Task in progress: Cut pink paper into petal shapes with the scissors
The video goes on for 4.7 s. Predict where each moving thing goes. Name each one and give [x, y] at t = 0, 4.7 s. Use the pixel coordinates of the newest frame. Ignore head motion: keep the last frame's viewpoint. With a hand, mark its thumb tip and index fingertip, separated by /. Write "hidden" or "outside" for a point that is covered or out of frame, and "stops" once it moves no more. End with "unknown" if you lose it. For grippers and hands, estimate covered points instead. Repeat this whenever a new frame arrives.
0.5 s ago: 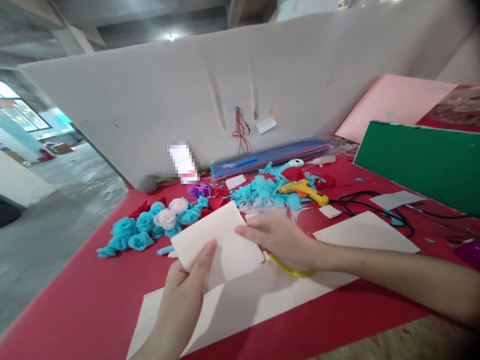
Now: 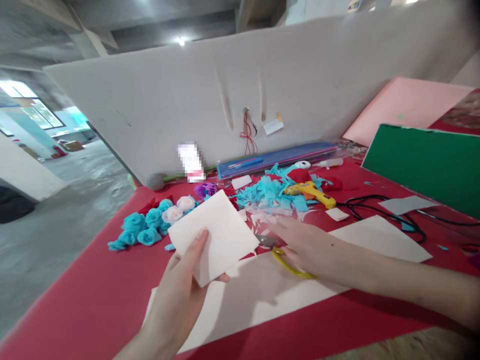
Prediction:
folded pale pink paper square: [213, 237] [237, 208]
scissors with yellow and red handles: [285, 262] [303, 247]
left hand: [210, 232]/[207, 222] [253, 211]/[247, 199]
right hand: [281, 252]/[273, 251] [277, 244]/[282, 255]

